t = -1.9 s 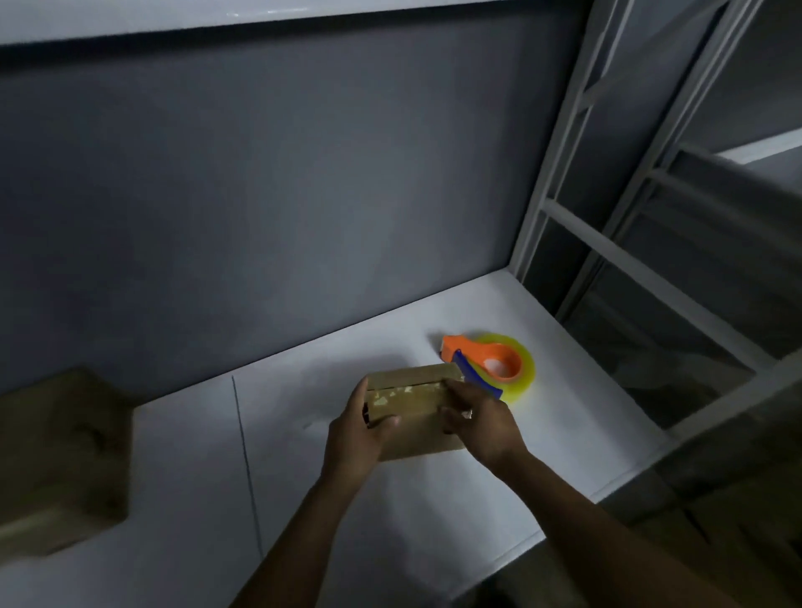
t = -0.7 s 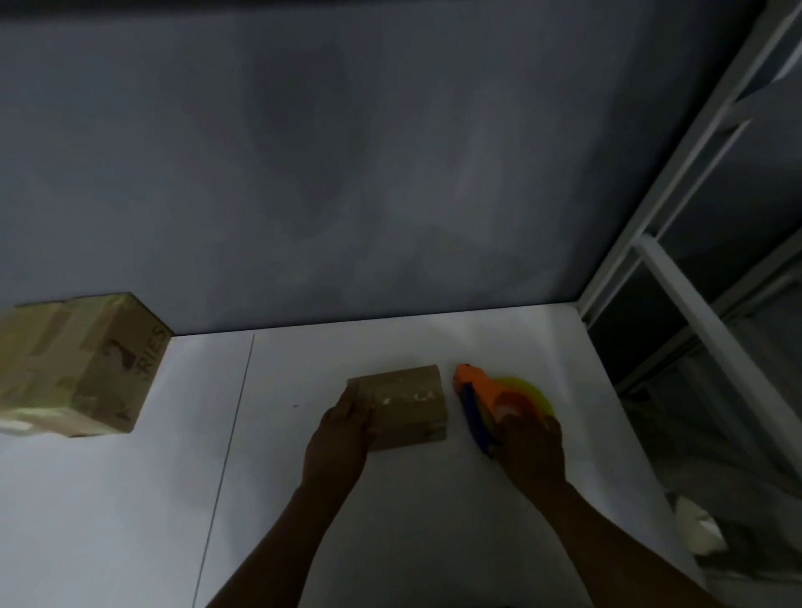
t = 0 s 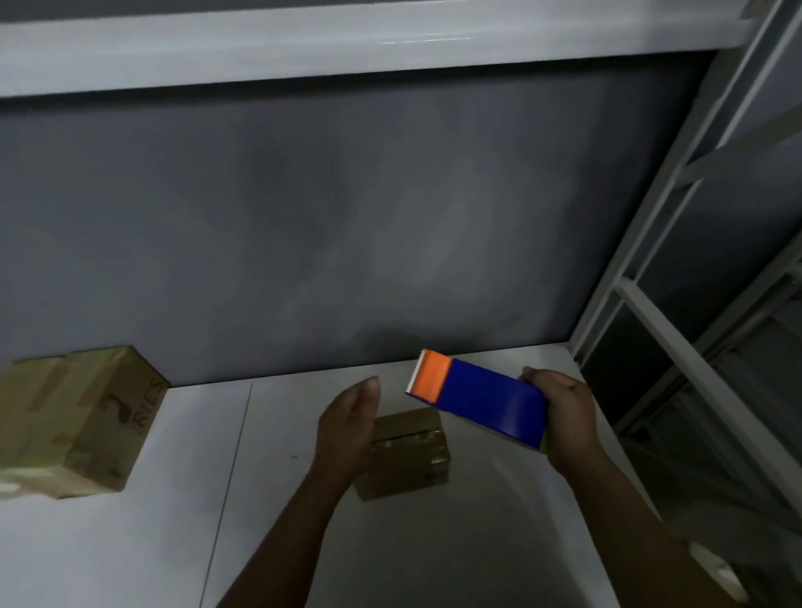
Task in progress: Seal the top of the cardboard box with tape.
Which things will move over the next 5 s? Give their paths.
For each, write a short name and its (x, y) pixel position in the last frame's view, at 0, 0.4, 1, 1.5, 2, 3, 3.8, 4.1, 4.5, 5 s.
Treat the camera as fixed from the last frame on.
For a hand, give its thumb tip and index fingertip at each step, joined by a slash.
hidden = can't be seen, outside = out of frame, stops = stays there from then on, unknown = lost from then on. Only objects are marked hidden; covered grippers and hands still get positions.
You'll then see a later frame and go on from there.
small cardboard box: (403, 453) (403, 453) (403, 453) (403, 453) (403, 453) (403, 453) (385, 452) (382, 450) (383, 455) (390, 452)
blue and orange tape dispenser: (485, 400) (454, 402) (425, 402) (416, 397) (449, 400) (438, 417) (434, 420) (431, 421) (437, 426) (488, 431)
left hand: (376, 383)/(381, 379) (385, 394)/(385, 392) (365, 380)/(368, 384) (349, 407)/(347, 391) (305, 401)/(310, 402) (332, 438)/(340, 451) (337, 447)/(337, 435) (350, 437)/(331, 425) (368, 418)/(363, 404) (378, 449)/(362, 427)
right hand: (522, 374)/(514, 389) (489, 361)/(476, 381) (423, 455)/(425, 359) (420, 438)/(409, 358) (451, 428)/(436, 363) (445, 437)/(425, 383) (435, 445)/(422, 386) (429, 446)/(419, 387) (440, 453)/(427, 393) (494, 454)/(477, 394)

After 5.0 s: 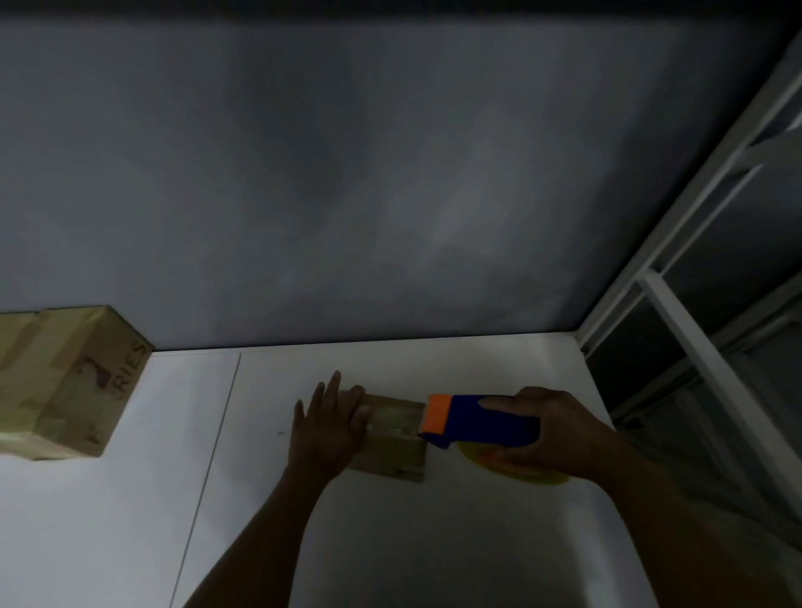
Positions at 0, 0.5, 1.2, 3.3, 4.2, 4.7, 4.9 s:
small cardboard box: (382, 436) (386, 434) (334, 435) (349, 455) (345, 465) stops
blue and orange tape dispenser: (489, 427) (487, 442) (452, 444) (495, 445) (488, 450) stops
left hand: (370, 433)/(355, 407) (401, 443)/(395, 404) (355, 487)/(369, 421) (386, 482)/(354, 432) (362, 456)/(355, 423) (344, 449)/(335, 405) (328, 449)/(315, 408)
right hand: (494, 453)/(481, 387) (486, 465)/(481, 407) (455, 474)/(445, 412) (440, 465)/(446, 414) (380, 451)/(375, 427) (403, 420)/(405, 447) (366, 448)/(376, 438)

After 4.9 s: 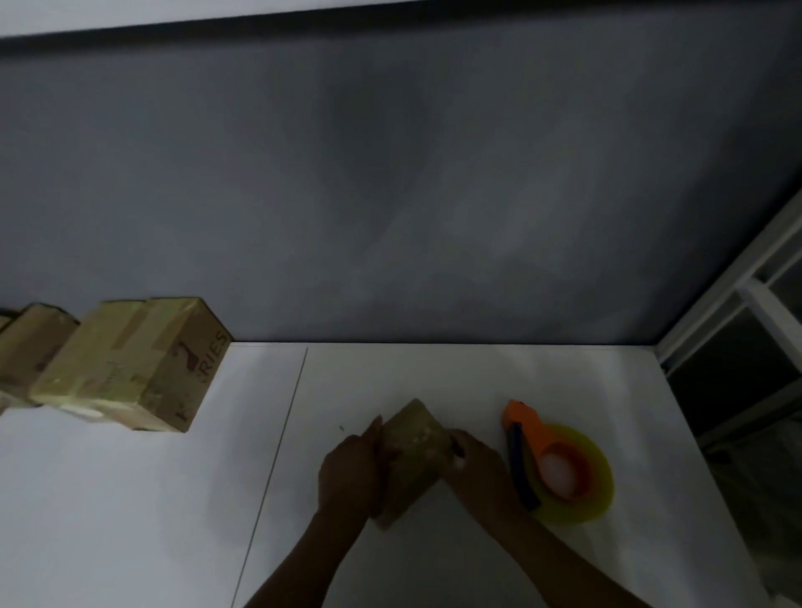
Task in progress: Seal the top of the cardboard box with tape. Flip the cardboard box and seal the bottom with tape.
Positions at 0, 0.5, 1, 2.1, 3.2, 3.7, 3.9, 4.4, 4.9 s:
small cardboard box: (405, 460) (430, 436) (448, 412) (443, 450) stops
blue and orange tape dispenser: (555, 464) (555, 464) (552, 454) (536, 422) (533, 427) (508, 435) (516, 440) (502, 433) (498, 425)
left hand: (389, 445)/(378, 404) (437, 481)/(420, 416) (452, 451)/(432, 394) (459, 375)/(475, 386) (453, 377)/(465, 391) (417, 368)/(441, 383) (422, 355)/(454, 386) (440, 383)/(443, 389) (432, 381)/(433, 385)
right hand: (428, 448)/(437, 439) (425, 481)/(435, 420) (517, 475)/(552, 437) (580, 386)/(558, 413) (571, 384)/(548, 411) (529, 441)/(511, 398) (536, 439)/(517, 405) (510, 486)/(508, 385) (498, 476)/(501, 396)

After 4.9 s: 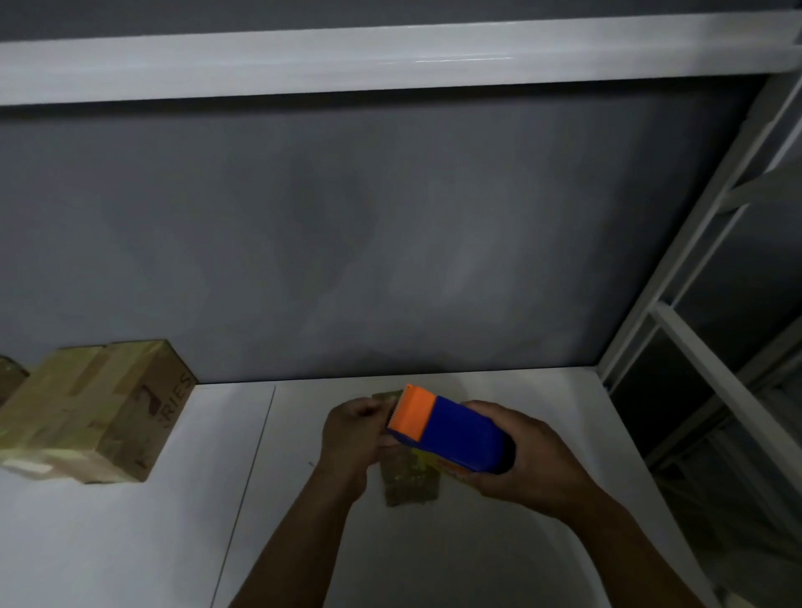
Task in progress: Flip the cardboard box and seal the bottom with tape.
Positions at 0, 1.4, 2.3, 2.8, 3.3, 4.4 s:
small cardboard box: (407, 461) (407, 461) (407, 461) (400, 416) (410, 423) (423, 424)
blue and orange tape dispenser: (454, 434) (487, 457) (472, 475) (452, 486) (471, 496) (481, 504)
left hand: (396, 402)/(396, 406) (361, 465)/(363, 478) (369, 466)/(355, 461) (408, 435)/(392, 403) (414, 444)/(399, 412) (428, 451)/(407, 410)
right hand: (457, 483)/(456, 409) (502, 488)/(481, 434) (481, 508)/(470, 444) (464, 519)/(450, 444) (476, 531)/(467, 452) (481, 526)/(469, 463)

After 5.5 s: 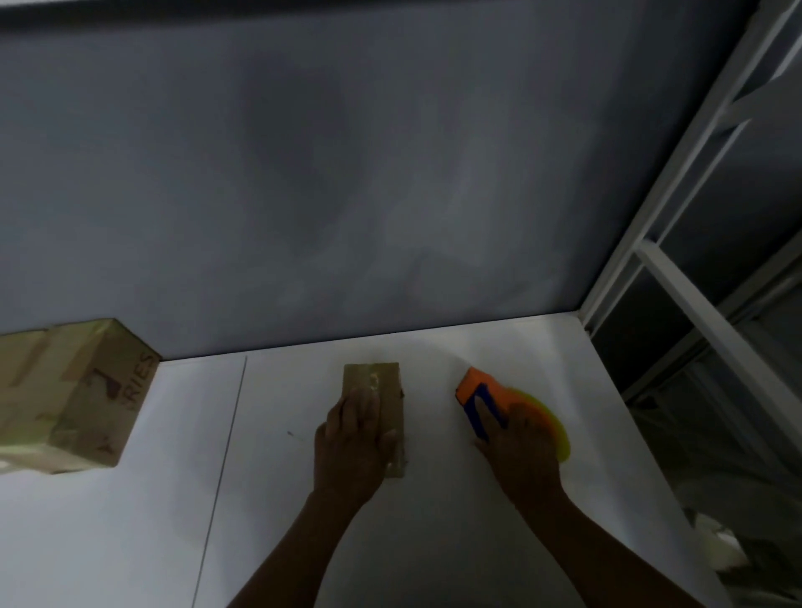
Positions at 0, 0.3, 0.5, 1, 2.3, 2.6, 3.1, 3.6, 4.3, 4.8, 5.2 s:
blue and orange tape dispenser: (508, 415) (509, 429) stops
left hand: (392, 429)/(371, 409) (377, 432)/(358, 418) (379, 437)/(361, 414) (373, 436)/(358, 414) (378, 437)/(363, 402) (384, 434)/(363, 394) (348, 435)/(331, 412) (358, 464)/(353, 438) (348, 475)/(356, 445) (392, 467)/(377, 433) (382, 448)/(378, 411)
right hand: (482, 460)/(491, 413) (471, 427)/(458, 402) (447, 434)/(438, 415) (412, 457)/(416, 456) (399, 457)/(404, 463) (408, 463)/(393, 439) (414, 440)/(409, 420) (398, 449)/(388, 426) (389, 442)/(385, 429) (402, 444)/(426, 401) (375, 485)/(407, 432)

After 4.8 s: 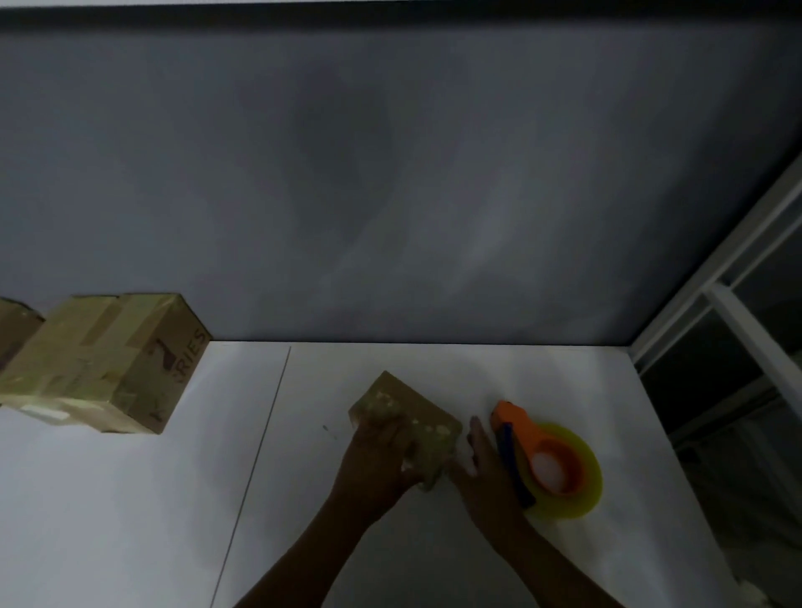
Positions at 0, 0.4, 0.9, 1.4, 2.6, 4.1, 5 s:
small cardboard box: (406, 426) (407, 427) (411, 429) (426, 418) (444, 413) (444, 413) (437, 394)
blue and orange tape dispenser: (546, 461) (546, 461) (546, 461) (546, 461) (522, 407) (520, 430) (510, 446)
left hand: (431, 476)/(417, 440) (424, 456)/(419, 418) (401, 454)/(383, 414) (417, 452)/(410, 420) (447, 344)/(459, 354) (409, 416)/(410, 435) (410, 412)/(421, 402)
right hand: (442, 455)/(468, 415) (412, 492)/(447, 444) (469, 438)/(459, 449) (476, 433)/(486, 400) (570, 377)/(553, 412) (514, 397)/(514, 408) (517, 416)/(525, 443)

